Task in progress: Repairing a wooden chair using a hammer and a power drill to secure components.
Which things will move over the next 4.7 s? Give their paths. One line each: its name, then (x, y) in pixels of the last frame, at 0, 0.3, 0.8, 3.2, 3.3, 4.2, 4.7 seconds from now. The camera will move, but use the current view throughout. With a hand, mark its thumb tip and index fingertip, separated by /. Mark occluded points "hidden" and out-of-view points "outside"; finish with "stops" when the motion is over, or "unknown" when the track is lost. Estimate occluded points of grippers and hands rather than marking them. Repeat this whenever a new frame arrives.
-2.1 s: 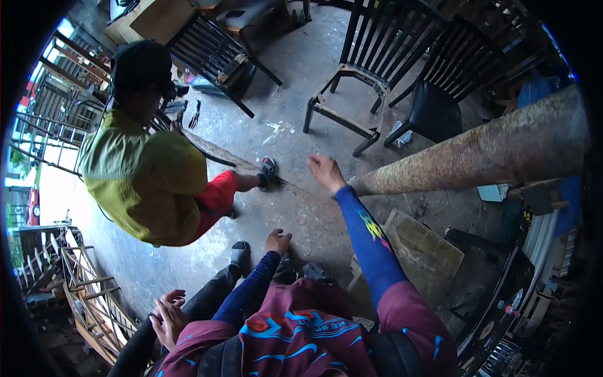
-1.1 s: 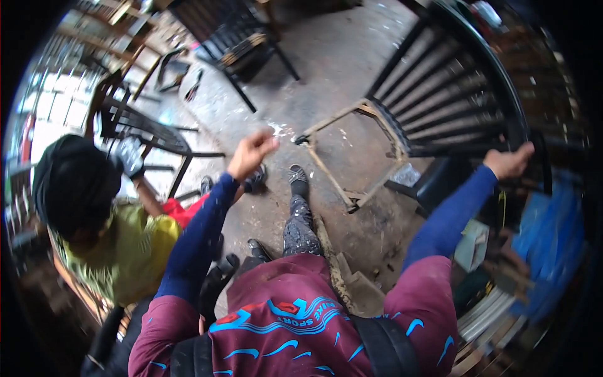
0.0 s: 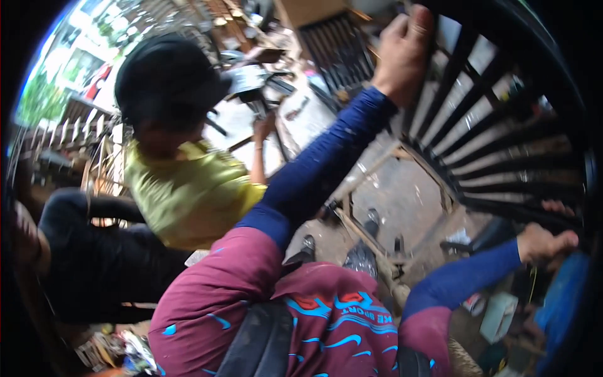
black slat-back wooden chair frame without a seat: (433, 174) (404, 233) outside outside outside outside (432, 372)
left hand: (422, 14)/(428, 36) outside/(410, 27) unknown

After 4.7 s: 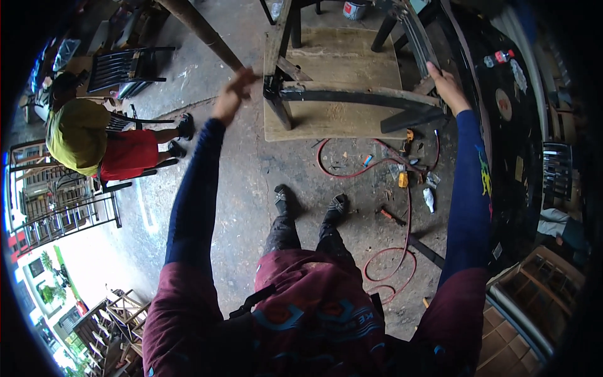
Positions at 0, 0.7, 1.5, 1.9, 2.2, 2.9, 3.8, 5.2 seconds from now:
black slat-back wooden chair frame without a seat: (347, 38) (332, 21) (342, 13) (349, 22) (353, 18) (347, 13) (352, 13) (368, 135)
left hand: (244, 84)/(248, 68) (285, 112)/(263, 82) (284, 106)/(270, 71) (285, 104)/(278, 83) (285, 100)/(280, 88) (288, 106)/(281, 85) (299, 102)/(296, 89) (384, 134)/(384, 127)
right hand: (423, 60)/(436, 63) (425, 64)/(435, 69) (430, 66)/(441, 72) (426, 61)/(432, 68) (435, 54)/(439, 60) (412, 42)/(430, 40) (403, 21)/(418, 6) (390, 212)/(392, 210)

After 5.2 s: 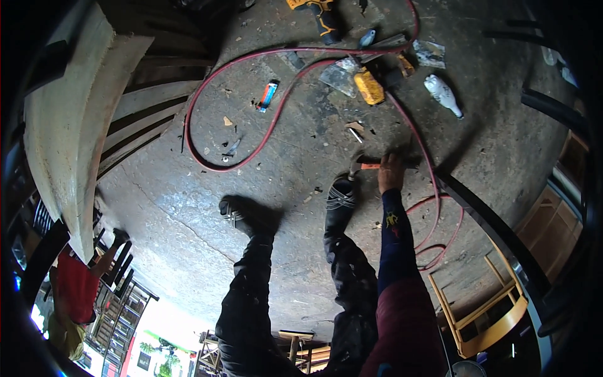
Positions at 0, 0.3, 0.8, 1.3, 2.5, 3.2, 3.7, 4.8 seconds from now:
black slat-back wooden chair frame without a seat: (42, 254) hidden hidden hidden hidden hidden (40, 160) hidden
claw hammer with orange handle: (375, 166) (323, 232) hidden hidden hidden (359, 194) (385, 160) (397, 180)
yellow cordless power drill: (316, 9) (316, 9) (316, 9) (316, 9) (316, 9) (316, 9) (316, 9) (550, 107)
left hand: (48, 183)/(39, 158) (44, 274)/(39, 266) unknown
right hand: (391, 165)/(395, 158) (366, 226)/(371, 220) unknown

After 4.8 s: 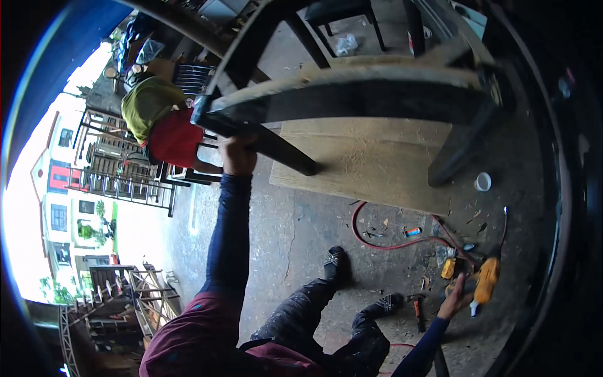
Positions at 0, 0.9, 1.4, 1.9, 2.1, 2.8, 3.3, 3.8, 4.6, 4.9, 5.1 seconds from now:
black slat-back wooden chair frame without a seat: (353, 52) (294, 24) (288, 18) (296, 42) (295, 46) (295, 47) (279, 27) (279, 31) (273, 33) (269, 37) (263, 40)
yellow cordless power drill: (484, 281) (273, 225) (283, 226) (327, 241) (320, 243) (322, 242) (303, 104) (296, 56) (235, 30) (208, 28) (212, 23)
left hand: (232, 140)/(228, 128) (260, 147)/(247, 106) (260, 143)/(248, 102) (261, 150)/(254, 133) (259, 147)/(252, 131) (259, 149)/(253, 131) (263, 151)/(247, 111) (268, 158)/(251, 115) (269, 155)/(249, 113) (266, 156)/(247, 113) (263, 155)/(243, 114)
right hand: (456, 272)/(467, 267) (221, 250)/(235, 223) (249, 238)/(246, 239) (298, 238)/(308, 236) (294, 238)/(297, 226) (288, 237)/(285, 228) (248, 191)/(258, 165) (265, 147)/(264, 140) (216, 116)/(221, 128) (171, 100)/(205, 96) (172, 94)/(209, 81)

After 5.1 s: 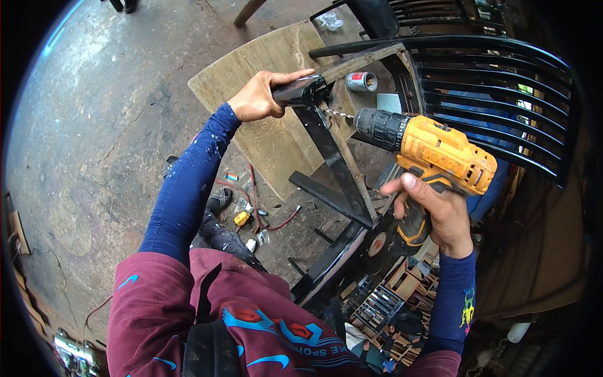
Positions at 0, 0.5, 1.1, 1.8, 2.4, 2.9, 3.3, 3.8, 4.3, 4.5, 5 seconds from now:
black slat-back wooden chair frame without a seat: (400, 111) (399, 107) (401, 99) (402, 101) (404, 94) (400, 101) (399, 101) (394, 96) (390, 100) stops
yellow cordless power drill: (433, 156) (427, 168) (430, 160) (412, 176) (405, 179) (401, 176) (399, 175) (395, 173) (389, 174) stops
left hand: (281, 107)/(315, 72) (281, 110)/(316, 75) (284, 106)/(315, 71) (288, 109)/(314, 72) (285, 109)/(316, 74) (285, 116)/(314, 78) (286, 113)/(315, 77) (285, 114)/(315, 79) (293, 117)/(314, 80) (286, 116)/(314, 82) (288, 116)/(315, 81)
right hand: (408, 177)/(401, 169) (394, 188)/(391, 190) (396, 182)/(392, 185) (378, 197)/(380, 194) (373, 197)/(375, 194) (368, 193)/(369, 189) (368, 190)/(369, 188) (366, 187)/(366, 187) (358, 189)/(361, 191) stops

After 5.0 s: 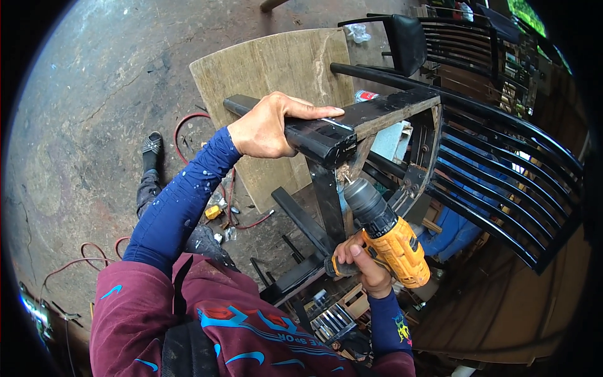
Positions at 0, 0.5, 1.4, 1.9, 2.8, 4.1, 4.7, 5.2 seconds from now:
yellow cordless power drill: (388, 241) (388, 239) (385, 236) (392, 232) (395, 232) (379, 329) (280, 290) (328, 327)
left hand: (295, 146)/(341, 115) (295, 145)/(341, 114) (302, 144)/(340, 111) (298, 153)/(346, 122) (295, 150)/(340, 121) (303, 147)/(335, 119) (317, 128)/(322, 121) (270, 93)/(264, 72)
right hand: (353, 248)/(353, 248) (351, 247)/(352, 246) (347, 243)/(347, 241) (363, 253)/(359, 231) (363, 251)/(361, 237) (357, 338)/(356, 323) (265, 300)/(263, 292) (310, 345)/(312, 330)

